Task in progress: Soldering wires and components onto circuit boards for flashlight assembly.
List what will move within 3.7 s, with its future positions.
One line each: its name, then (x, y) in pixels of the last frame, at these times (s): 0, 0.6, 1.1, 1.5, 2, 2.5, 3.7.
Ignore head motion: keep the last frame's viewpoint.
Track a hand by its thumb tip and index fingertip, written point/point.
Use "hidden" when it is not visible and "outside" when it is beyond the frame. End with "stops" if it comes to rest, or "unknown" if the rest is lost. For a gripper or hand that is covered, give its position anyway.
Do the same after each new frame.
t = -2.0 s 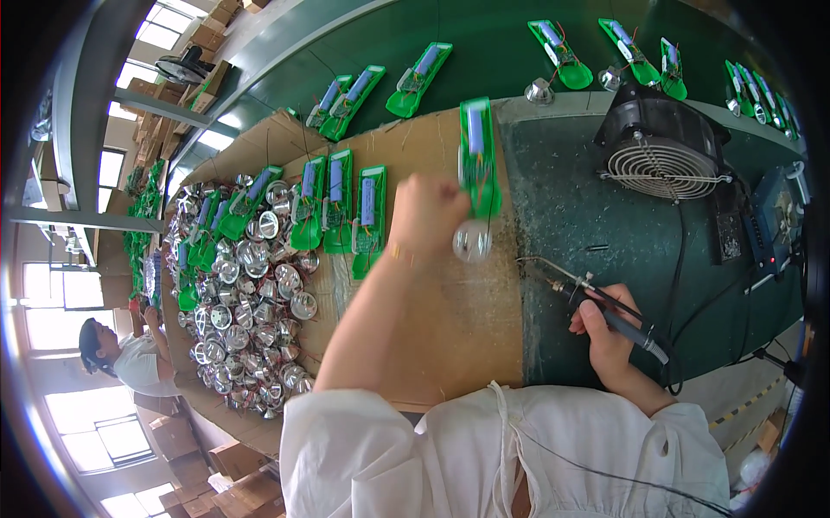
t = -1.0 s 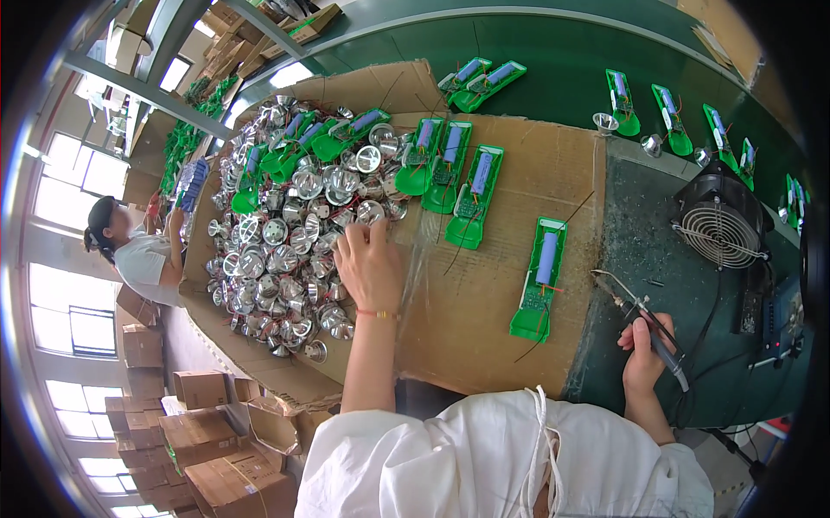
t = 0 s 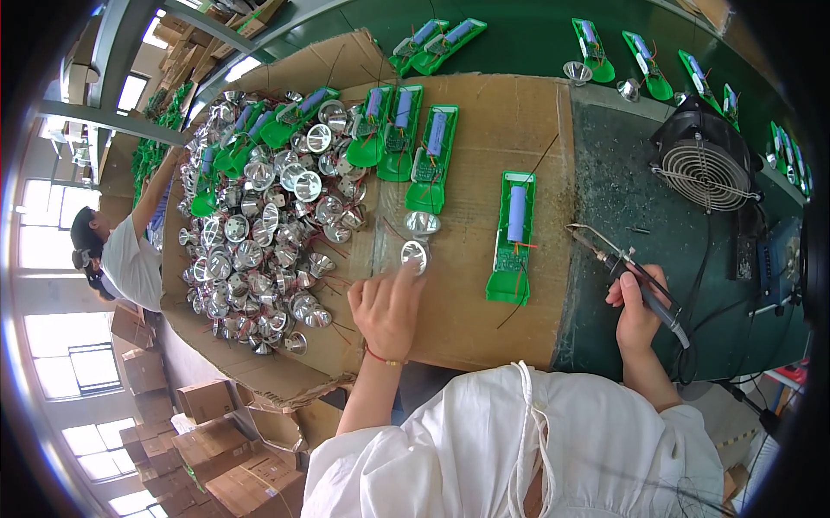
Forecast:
soldering iron with solder feeder: (639, 287) (639, 298) (626, 322) (611, 334) (603, 327) (606, 329) (604, 315)
silver reflector cup with wires: (414, 256) (422, 255) (434, 326) (481, 320) hidden hidden hidden
silver reflector cup with wires: (421, 224) (439, 232) stops
silver reflector cup with wires: hidden (388, 236) (392, 191) stops
left hand: (420, 279)/(409, 268) (407, 223)/(393, 217) (432, 280)/(428, 267) (493, 281)/(487, 277) (501, 274)/(493, 273) stops
right hand: (626, 272)/(628, 270) (624, 279)/(624, 275) (604, 308)/(611, 298) (582, 321)/(593, 310) (577, 315)/(586, 308) (580, 317)/(589, 309) (577, 300)/(583, 295)

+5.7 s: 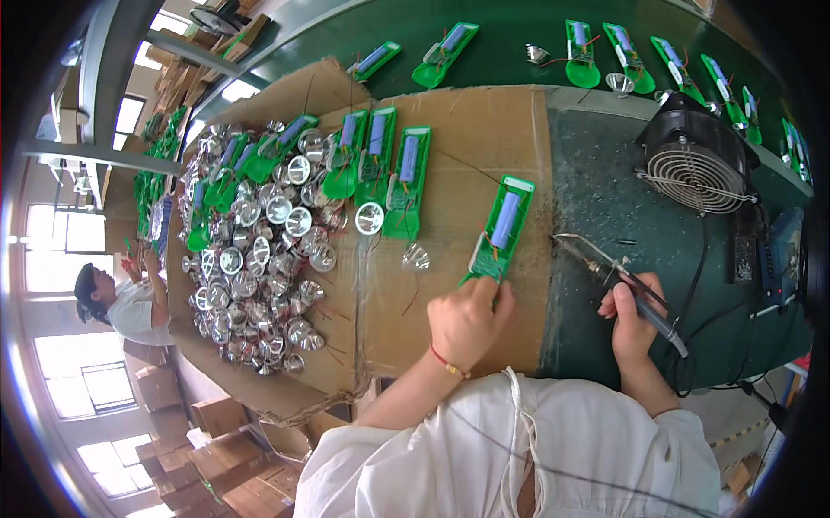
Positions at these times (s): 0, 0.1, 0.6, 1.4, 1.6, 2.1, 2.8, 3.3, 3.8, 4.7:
soldering iron with solder feeder: (638, 302) (637, 302) (634, 317) (584, 342) (583, 345) (594, 343) (597, 344) (591, 337) (588, 331) (622, 330)
green flashlight housing with battery: (499, 234) (500, 251) stops
silver reflector cup with wires: (415, 258) (415, 258) (398, 270) hidden hidden hidden (461, 323) (465, 328) (465, 330) (558, 91)
left hand: (495, 274)/(482, 286) (446, 286)/(432, 292) (438, 293)/(436, 289) (480, 286)/(476, 287) (482, 286)/(475, 288) (480, 287)/(477, 285) (475, 299)/(470, 294) (483, 289)/(477, 292) (482, 295)/(474, 299) (463, 294)/(463, 290)
right hand: (616, 283)/(619, 280) (617, 280)/(620, 277) (614, 297)/(617, 292) (557, 327)/(567, 320) (555, 332)/(566, 325) (566, 326)/(573, 317) (568, 326)/(576, 321) (562, 318)/(569, 312) (561, 311)/(566, 308) (602, 310)/(609, 304)

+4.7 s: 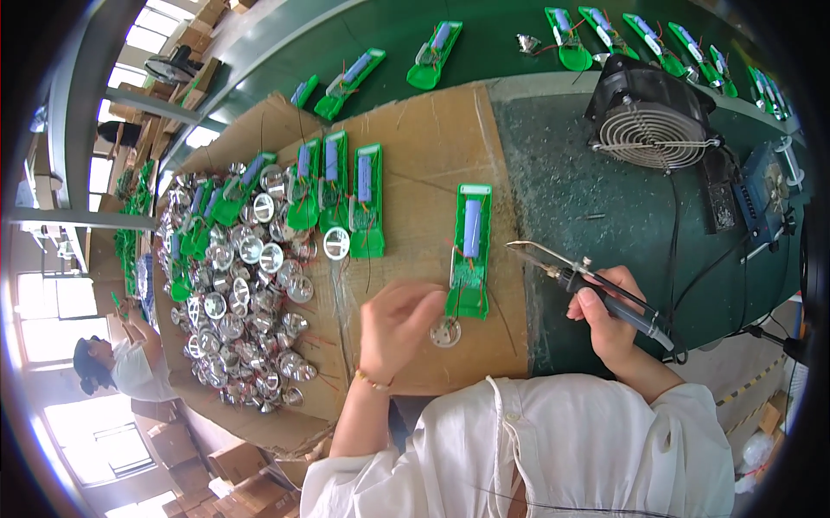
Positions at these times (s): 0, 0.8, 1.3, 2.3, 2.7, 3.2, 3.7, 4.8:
soldering iron with solder feeder: (610, 304) (617, 289) (626, 267) (570, 316) (569, 312) (578, 309) (594, 281) (609, 278)
green flashlight housing with battery: (434, 54) (438, 60) (461, 250) stops
silver reflector cup with wires: (336, 243) (336, 243) (336, 243) (450, 332) (452, 333) (450, 332) (459, 327) hidden
left hand: (439, 299)/(438, 295) (446, 91)/(433, 59) (370, 284)/(344, 266) (449, 287)/(443, 289) (452, 287)/(445, 292) (450, 284)/(444, 289) (456, 299)/(449, 288) (470, 296)/(433, 283)
right hand: (584, 289)/(590, 281) (583, 270)/(591, 264) (606, 251)/(608, 246) (537, 306)/(547, 297) (531, 301)/(542, 296) (548, 294)/(556, 290) (572, 275)/(571, 272) (582, 267)/(581, 266)

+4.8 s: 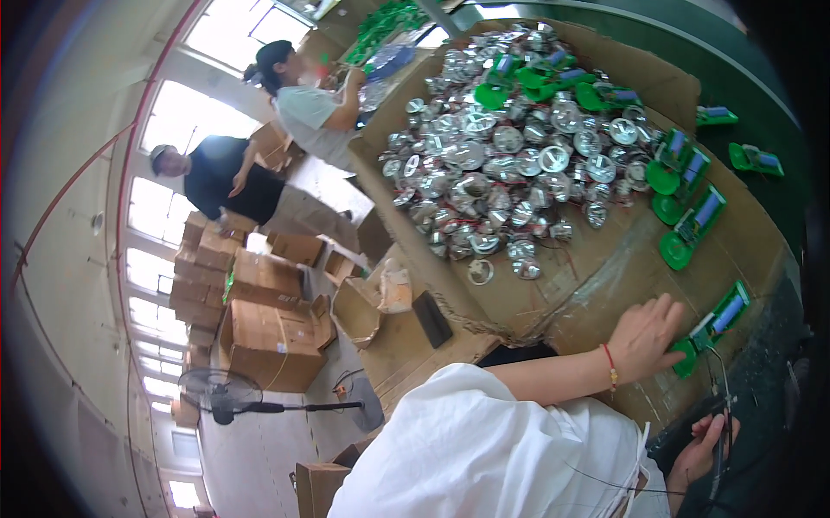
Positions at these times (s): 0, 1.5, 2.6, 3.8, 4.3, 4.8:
soldering iron with solder feeder: (721, 434) (694, 441) (708, 437) (722, 415) stops
green flashlight housing with battery: (711, 329) (711, 329) (711, 329) (798, 204) hidden hidden
green flashlight housing with battery: (756, 159) (756, 159) (756, 159) (756, 159) (784, 186) (777, 247)
silver reflector cup with wires: hidden hidden (649, 363) (785, 237) (797, 252) (797, 252)
left hand: (672, 350)/(669, 316) (668, 338)/(662, 337) (672, 342)/(667, 340) (766, 176)/(759, 179) (744, 167)/(763, 151) (733, 244)/(756, 219)
right hand: (721, 410)/(719, 409) (691, 411)/(699, 408) (707, 413)/(711, 411) (736, 384)/(733, 386) stops

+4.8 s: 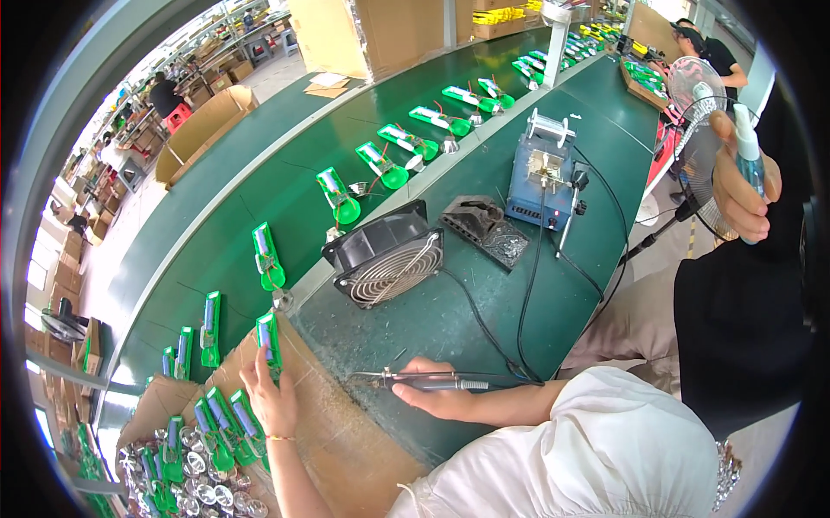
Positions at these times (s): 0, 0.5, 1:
soldering iron with solder feeder: (427, 381) (440, 370) (437, 368)
green flashlight housing with battery: (268, 347) (293, 391) (292, 392)
left hand: (282, 374)/(261, 344) (330, 402)/(292, 382) (330, 405)/(293, 385)
right hand: (397, 386)/(401, 378) (407, 374)/(414, 367) (404, 373)/(410, 367)

